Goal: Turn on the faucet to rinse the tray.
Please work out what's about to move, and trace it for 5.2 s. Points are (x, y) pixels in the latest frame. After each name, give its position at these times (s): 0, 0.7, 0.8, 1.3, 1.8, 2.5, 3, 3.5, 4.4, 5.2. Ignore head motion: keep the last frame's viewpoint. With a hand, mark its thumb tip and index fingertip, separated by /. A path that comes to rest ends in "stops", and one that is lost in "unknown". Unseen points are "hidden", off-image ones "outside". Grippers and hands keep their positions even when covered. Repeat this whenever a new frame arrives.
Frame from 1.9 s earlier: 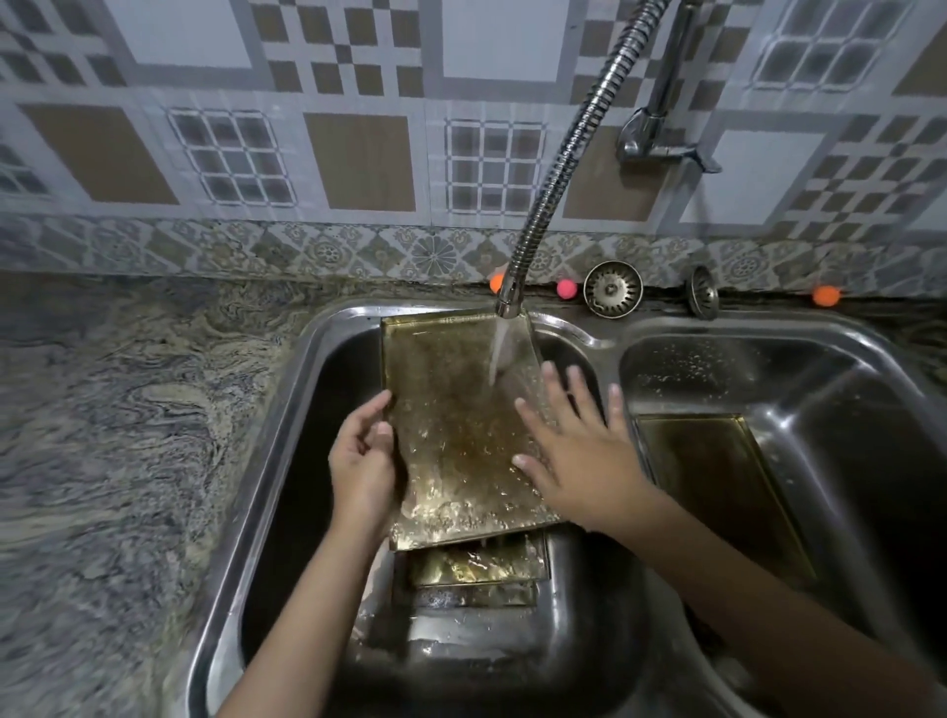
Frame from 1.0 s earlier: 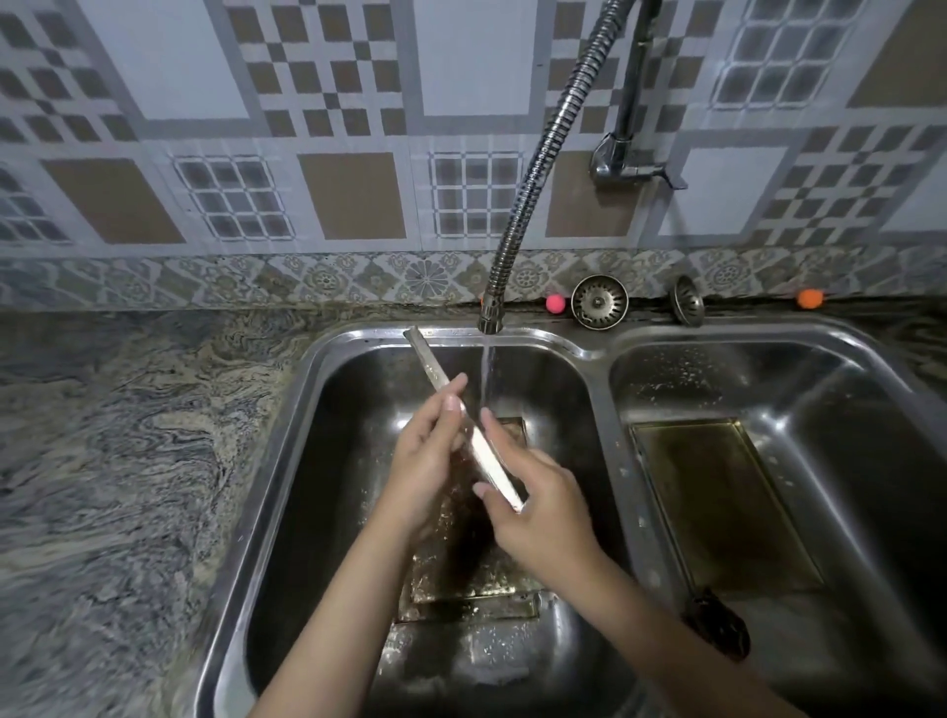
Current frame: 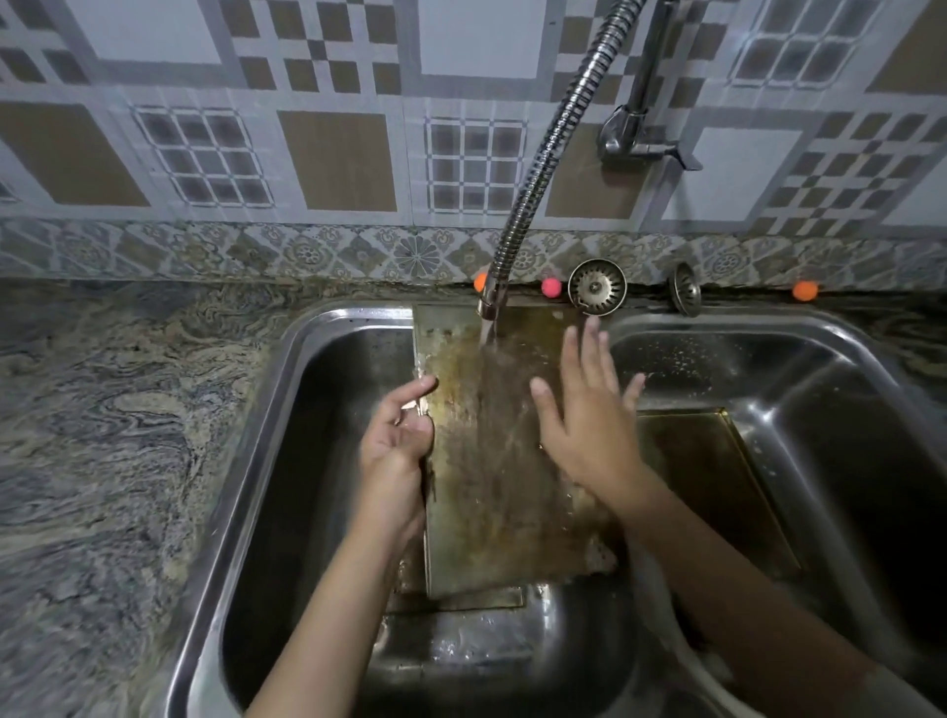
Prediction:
stained metal baking tray: (506, 447) (479, 468) (484, 480) (495, 467) (498, 469) (761, 354) (689, 467) (714, 482) (716, 490) (716, 490)
stained metal baking tray: hidden hidden hidden hidden hidden (478, 502) (473, 495) (484, 494) (504, 457) (509, 456)
left hand: (443, 414)/(439, 384) (400, 436)/(408, 393) (397, 445)/(408, 403) (405, 440)/(410, 397) (399, 445)/(403, 401) (435, 494)/(429, 475) (417, 518)/(421, 500) (412, 496)/(416, 467) (396, 432)/(399, 396) (412, 434)/(413, 398)
right hand: (541, 375)/(575, 324) (442, 469)/(446, 403) (489, 429)/(509, 376) (509, 419)/(527, 363) (556, 451)/(562, 394) (789, 358)/(799, 292) (672, 498)/(677, 438) (652, 469)/(674, 432) (425, 490)/(409, 427) (467, 464)/(451, 405)

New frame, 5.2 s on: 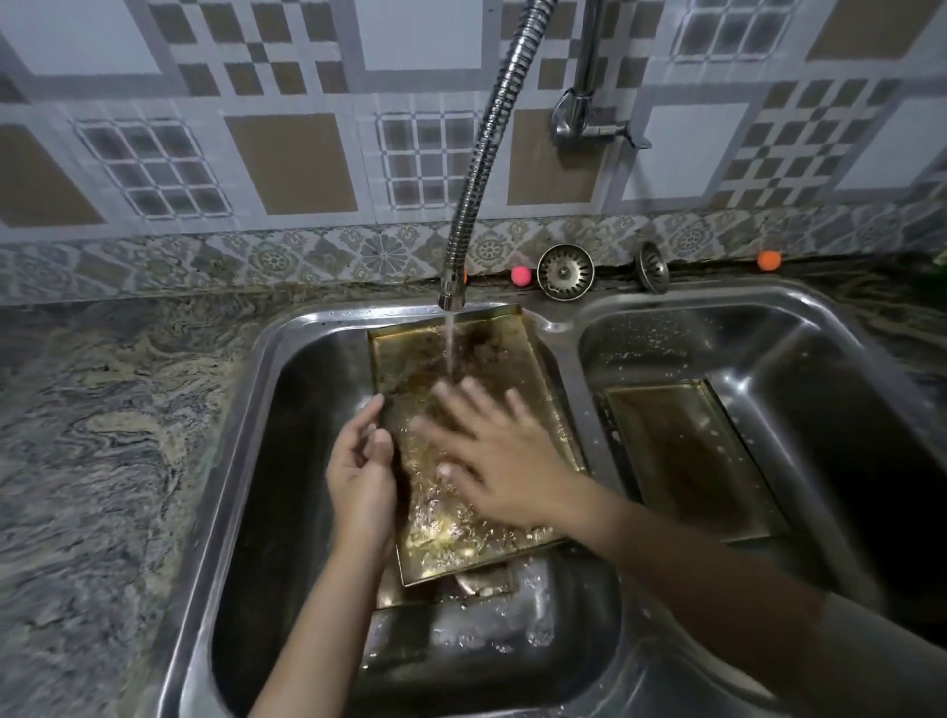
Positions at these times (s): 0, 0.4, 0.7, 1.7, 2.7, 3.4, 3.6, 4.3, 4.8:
stained metal baking tray: (466, 441) (499, 477) (483, 474) (475, 415) (461, 426) (468, 444) (487, 484) (453, 470) (482, 449)
left hand: (385, 431)/(383, 395) (414, 456)/(418, 423) (404, 455)/(404, 422) (442, 409)/(434, 373) (401, 433)/(398, 392) (387, 449)/(386, 402) (399, 462)/(408, 415) (377, 459)/(382, 411) (379, 432)/(398, 401)
right hand: (442, 456)/(422, 399) (465, 418)/(473, 367) (464, 427)/(469, 377) (488, 443)/(495, 366) (465, 450)/(465, 382) (425, 493)/(414, 425) (485, 408)/(504, 358) (483, 474)/(471, 415) (552, 410)/(544, 361)

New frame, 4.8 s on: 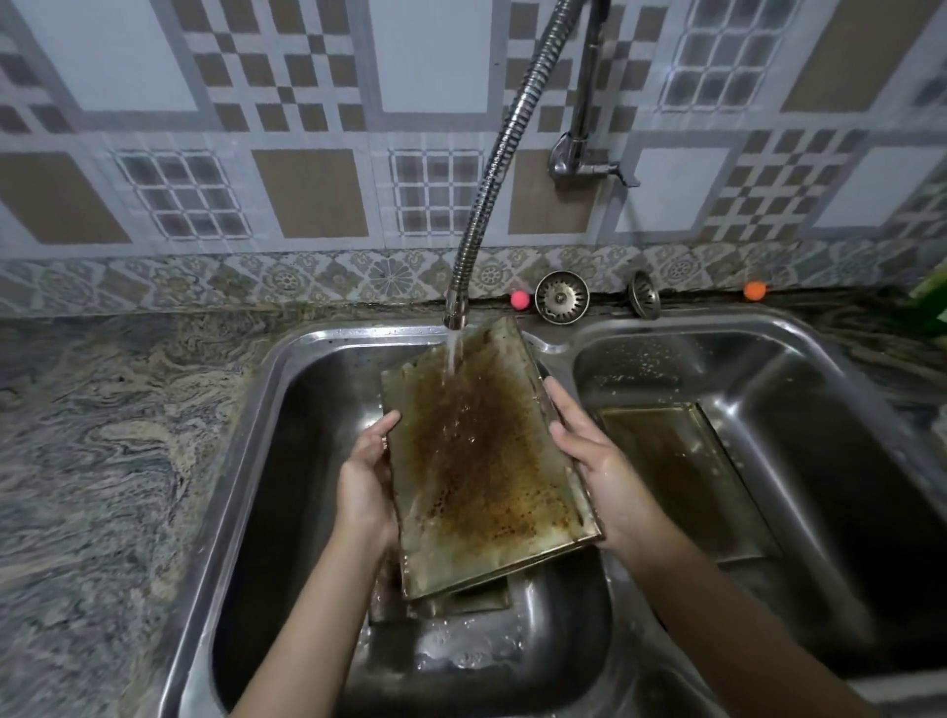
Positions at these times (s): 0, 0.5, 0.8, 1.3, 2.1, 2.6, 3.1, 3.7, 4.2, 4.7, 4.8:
stained metal baking tray: (482, 459) (706, 365) (668, 455) (678, 468) stops
stained metal baking tray: (459, 601) (444, 525) (447, 518) (447, 516) (450, 513) (457, 464) (506, 452) (471, 431) (489, 446) (435, 440) (431, 441)
left hand: (383, 443)/(403, 414) (412, 525)/(417, 507) (405, 527)/(408, 516) (377, 526)/(381, 504) (397, 515)/(399, 478) (397, 450)/(403, 409) (426, 466)/(431, 424) (413, 444)/(416, 405) (418, 458)/(422, 416) (369, 453)/(374, 414) (358, 453)/(361, 416)
right hand: (548, 424)/(542, 378) (691, 388)/(707, 318) (666, 491)/(663, 425) (644, 457)/(662, 421) (505, 475)/(510, 423) (446, 424)/(465, 390) (434, 452)/(439, 396) (454, 410)/(450, 359) (435, 452)/(433, 399) (476, 491)/(455, 442) (502, 461)/(495, 417)

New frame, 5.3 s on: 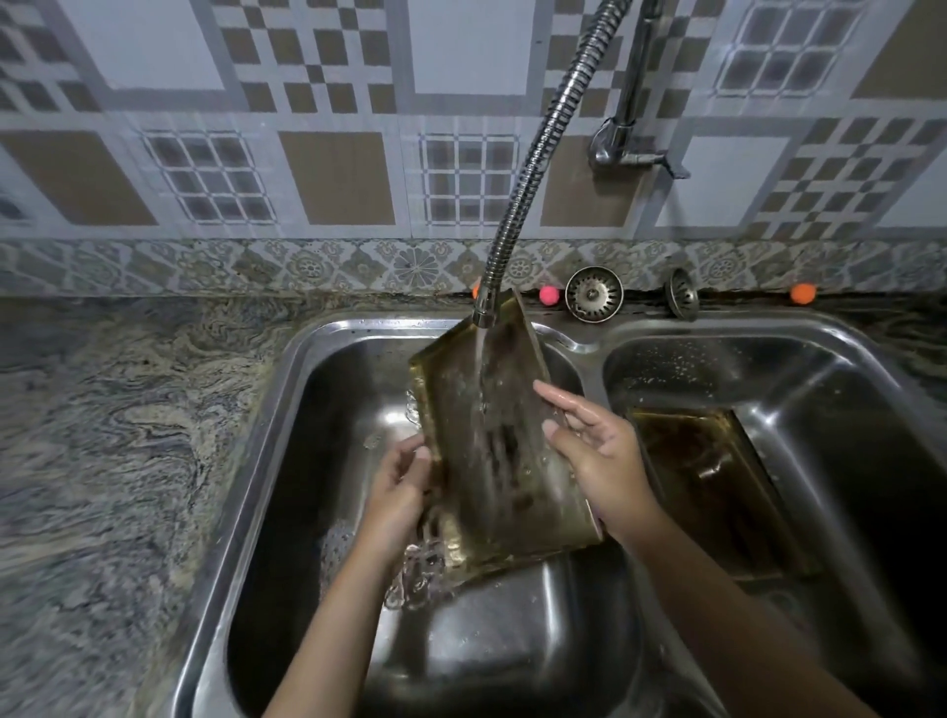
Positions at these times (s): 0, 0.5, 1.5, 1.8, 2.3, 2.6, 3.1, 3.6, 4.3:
stained metal baking tray: (500, 441) (467, 464) (507, 406) (523, 432) (499, 445) (545, 502) (504, 450) (648, 549) outside
left hand: (426, 446)/(432, 427) (445, 421)/(447, 386) (442, 407)/(428, 366) (449, 423)/(446, 381) (417, 424)/(417, 381) (472, 451)/(474, 409) (417, 411)/(419, 364) (458, 393)/(450, 360) (677, 486)/(629, 429)
right hand: (542, 428)/(537, 382) (454, 500)/(468, 414) (448, 476)/(441, 410) (465, 428)/(483, 365) (450, 506)/(438, 438) (480, 438)/(497, 372) (524, 467)/(555, 394) (645, 447)/(629, 407) (812, 477)/(812, 415)

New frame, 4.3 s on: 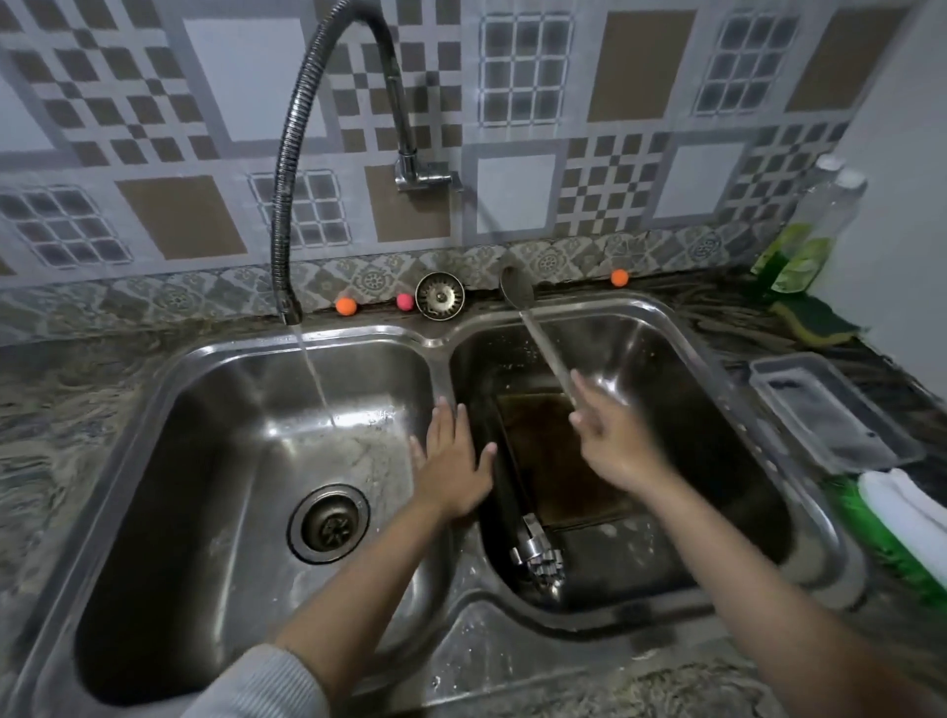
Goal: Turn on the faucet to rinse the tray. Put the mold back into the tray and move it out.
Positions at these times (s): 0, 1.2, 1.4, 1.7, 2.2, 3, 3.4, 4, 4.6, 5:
stained metal baking tray: (550, 363) (568, 437) stops
bunch of metal cookie molds: (539, 554) (539, 554) (539, 554) (539, 554) (539, 554) (539, 554) (552, 557) (547, 562) (577, 464) (579, 466)
chrome faucet handle: (456, 182) (456, 182) (460, 187) (455, 184) (453, 153) stops
left hand: (492, 441)/(459, 401) (390, 271)/(382, 226) (302, 167)/(301, 87) (297, 163)/(304, 87) (297, 165)/(301, 84) (477, 387)/(479, 363) (551, 557)/(536, 520) (535, 574)/(536, 532) (567, 469)/(564, 431) (565, 470)/(554, 443)
right hand: (571, 412)/(573, 365) (482, 270)/(478, 254) (470, 194)/(462, 171) (462, 197)/(456, 196) (459, 131)/(452, 140) (520, 433)/(519, 433) (578, 578)/(576, 552) (555, 593)/(554, 552) (595, 490)/(573, 468) (603, 486)/(588, 448)

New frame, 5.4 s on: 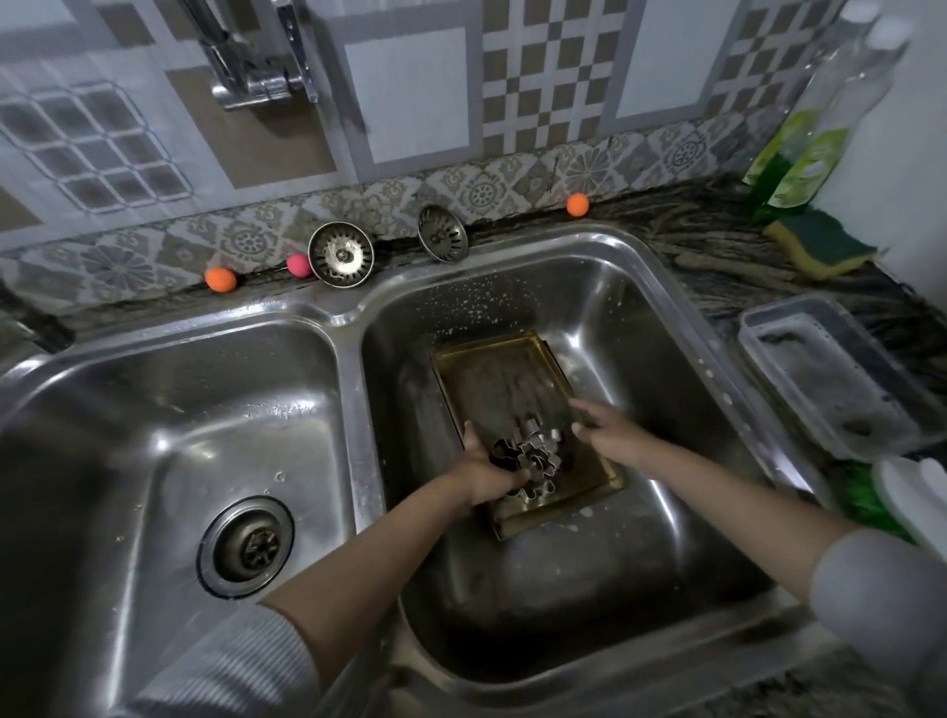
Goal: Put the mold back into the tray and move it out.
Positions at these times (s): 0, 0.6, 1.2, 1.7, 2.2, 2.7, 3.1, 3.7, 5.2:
stained metal baking tray: (518, 422) (522, 410) (532, 392) (536, 260) (519, 124) (494, 22) outside outside outside
bunch of metal cookie molds: (533, 459) (533, 453) (538, 442) (548, 365) (553, 293) (562, 253) (549, 235) (566, 222) outside
left hand: (532, 475)/(463, 419) (535, 487)/(497, 406) (548, 456)/(514, 382) (551, 415)/(523, 294) (559, 365)/(509, 203) (573, 326)/(497, 135) (569, 328)/(480, 126) (576, 326)/(483, 97) outside
right hand: (567, 431)/(564, 402) (547, 448)/(551, 391) (558, 484)/(557, 393) (566, 423)/(570, 316) (583, 353)/(584, 248) (587, 313)/(589, 196) (577, 296)/(570, 172) (592, 291)/(583, 147) outside

